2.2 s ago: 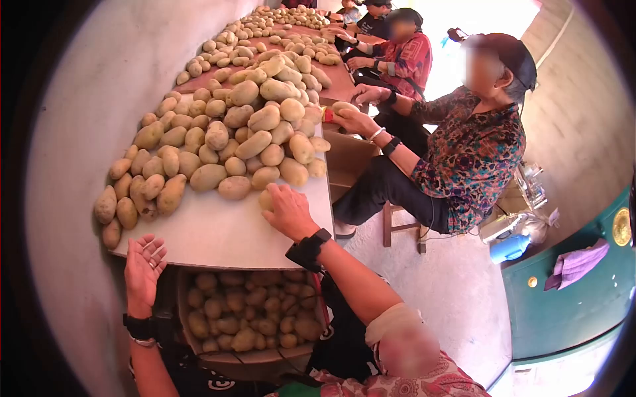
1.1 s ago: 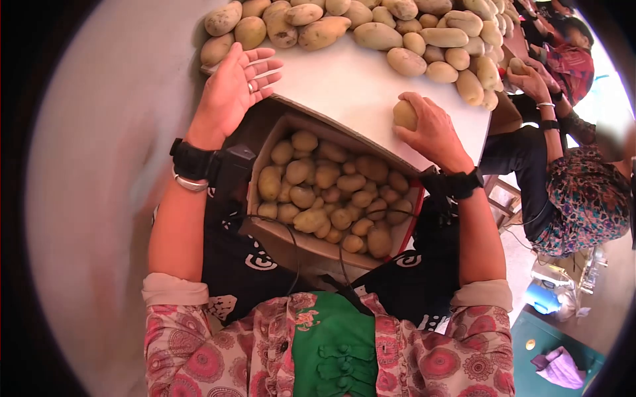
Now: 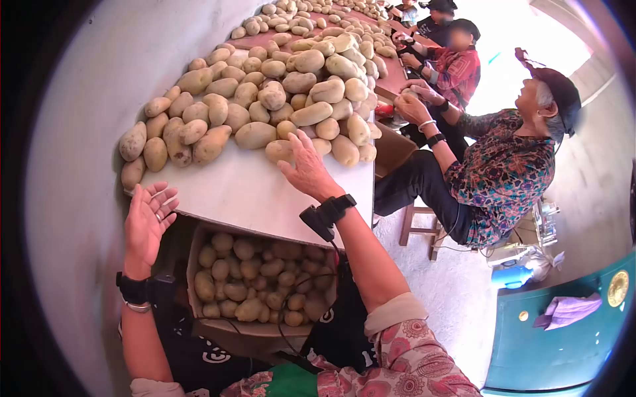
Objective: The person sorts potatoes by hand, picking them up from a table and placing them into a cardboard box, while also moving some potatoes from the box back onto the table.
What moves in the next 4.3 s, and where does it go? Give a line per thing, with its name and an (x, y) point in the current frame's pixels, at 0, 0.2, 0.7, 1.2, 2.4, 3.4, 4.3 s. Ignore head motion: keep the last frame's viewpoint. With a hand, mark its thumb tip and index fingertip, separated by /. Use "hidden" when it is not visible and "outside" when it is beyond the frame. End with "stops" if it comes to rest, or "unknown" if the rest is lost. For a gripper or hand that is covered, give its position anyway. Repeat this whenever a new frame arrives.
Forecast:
pinkish oval potato: (280, 152) (280, 152) (282, 146) (286, 154) (304, 172) hidden (305, 157)
small round potato: (286, 130) (286, 130) (286, 130) (286, 130) (286, 130) (275, 161) (257, 179)
left hand: (140, 184)/(166, 184) (133, 186)/(157, 186) (133, 186)/(160, 187) (135, 184)/(160, 185) (149, 175)/(172, 178) (163, 168)/(184, 173) (167, 161)/(187, 167)
right hand: (283, 164)/(296, 134) (276, 165)/(284, 138) (263, 176)/(272, 161) (280, 175)/(281, 153) (306, 179)/(307, 169) (275, 176)/(284, 149) (261, 185)/(267, 168)

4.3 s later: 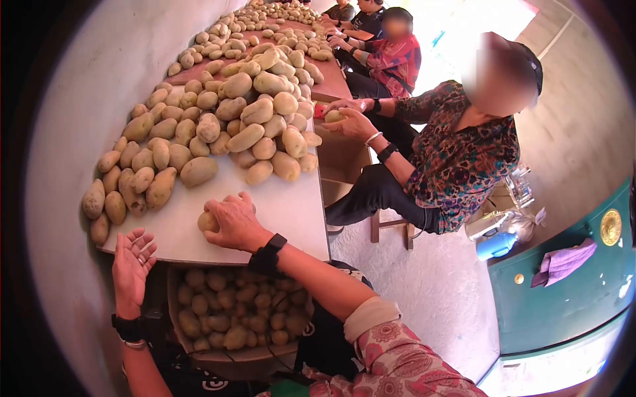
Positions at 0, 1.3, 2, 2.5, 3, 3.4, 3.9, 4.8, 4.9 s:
pinkish oval potato: (235, 203) (235, 203) (235, 203) (232, 218) (222, 239) (217, 294) hidden hidden hidden
small round potato: (209, 222) (207, 236) (201, 261) hidden hidden hidden hidden hidden hidden
right hand: (211, 232)/(213, 214) (211, 248)/(207, 225) (213, 274)/(196, 255) (239, 220)/(232, 199) (225, 243)/(226, 221) (226, 298)/(212, 280) (234, 292)/(224, 281) (205, 215)/(203, 181) (192, 199)/(195, 168)

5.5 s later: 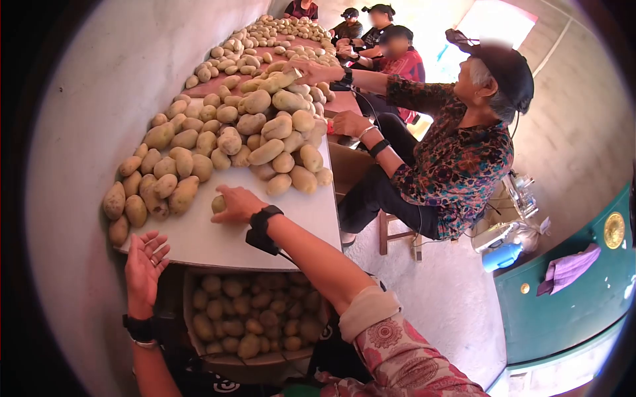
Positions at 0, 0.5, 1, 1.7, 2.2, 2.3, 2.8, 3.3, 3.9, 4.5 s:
greenish oval potato: (221, 204) (248, 267) (277, 223) (269, 256) (277, 255) (280, 255) (296, 241) (311, 229) (280, 279) (255, 298)
left hand: (133, 234)/(153, 233) (137, 243)/(158, 243) (159, 241)/(178, 243) unknown
right hand: (220, 216)/(220, 196) (256, 286)/(247, 259) (281, 242)/(284, 216) (275, 247)/(275, 232) (288, 269)/(279, 242) (292, 269)/(281, 242) unknown

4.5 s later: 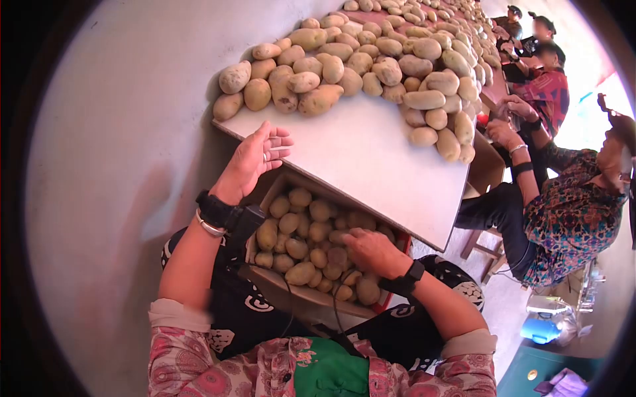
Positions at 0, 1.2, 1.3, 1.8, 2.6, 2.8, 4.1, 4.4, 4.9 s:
pale oval potato: (349, 81) (318, 100) (325, 108) (396, 164) (367, 241) (344, 266) hidden hidden hidden
large tapered potato: (320, 100) (334, 123) (341, 131) (378, 154) (378, 154) (378, 154) (389, 208) (407, 269) (363, 250)
left hand: (266, 121)/(286, 133) (226, 117)/(242, 116) (245, 127)/(259, 128) (275, 133)/(289, 135) (264, 125)/(278, 130) (269, 124)/(282, 129) (267, 122)/(283, 125) (274, 122)/(285, 123) (268, 123)/(280, 123)
right hand: (356, 250)/(349, 240) (308, 111)/(320, 95) (313, 119)/(324, 104) (383, 177)/(395, 173) (367, 258)/(360, 231) (355, 276)/(341, 252) (384, 236)/(387, 195) (407, 280)/(405, 246) (372, 265)/(374, 234)

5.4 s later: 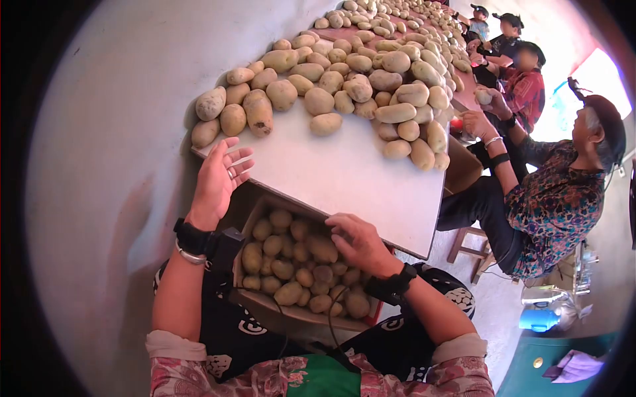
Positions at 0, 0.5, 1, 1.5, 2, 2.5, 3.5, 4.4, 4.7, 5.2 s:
small oval potato: (325, 123) (315, 100) hidden hidden hidden (400, 207) (280, 253) (280, 253) hidden hidden
round tan potato: (318, 101) (319, 114) (319, 127) (320, 142) (383, 182) (387, 181) (387, 181) (357, 211) (307, 264) hidden
left hand: (224, 142)/(238, 141) (196, 141)/(215, 139) (193, 140)/(213, 140) (210, 140)/(230, 142) (220, 140)/(239, 145) (228, 136)/(245, 141) (227, 131)/(246, 137) (225, 136)/(244, 141) (220, 144)/(240, 148) (194, 146)/(215, 149)
right hand: (337, 239)/(330, 223) (311, 116)/(319, 94) (318, 97)/(322, 91) (331, 156)/(329, 132) (385, 202)/(391, 163) (388, 213)/(407, 174) (333, 225)/(328, 204) (350, 223)/(352, 197) (307, 275)/(300, 245) (294, 247)/(283, 229)

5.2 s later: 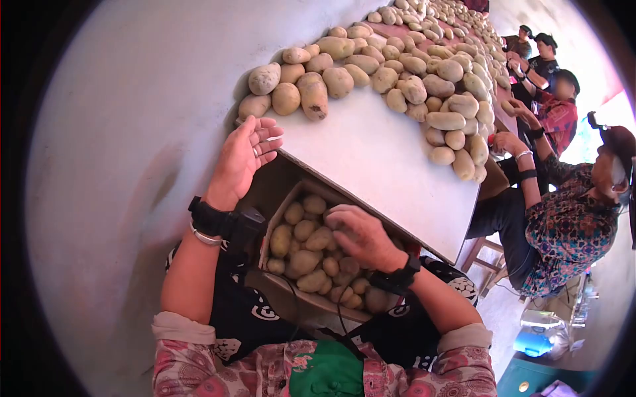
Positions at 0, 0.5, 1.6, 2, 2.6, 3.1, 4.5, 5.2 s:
long blemished potato: (313, 96) (313, 96) (387, 178) (426, 203) (426, 203) (426, 203) (355, 254) (278, 219)
plump pale potato: (338, 81) (338, 81) (415, 152) (447, 184) (472, 192) (344, 283) hidden hidden
left hand: (251, 118)/(272, 124) (219, 110)/(243, 113) (232, 104)/(254, 107) (251, 106)/(271, 112) (264, 106)/(285, 115) (267, 108)/(288, 116) (280, 106)/(300, 115) (203, 109)/(214, 113)
right hand: (339, 235)/(333, 216) (321, 98)/(338, 76) (382, 180)/(401, 164) (431, 190)/(438, 182) (481, 192)/(472, 171) (374, 270)/(367, 253) (376, 255)/(359, 244) (304, 196)/(308, 167)

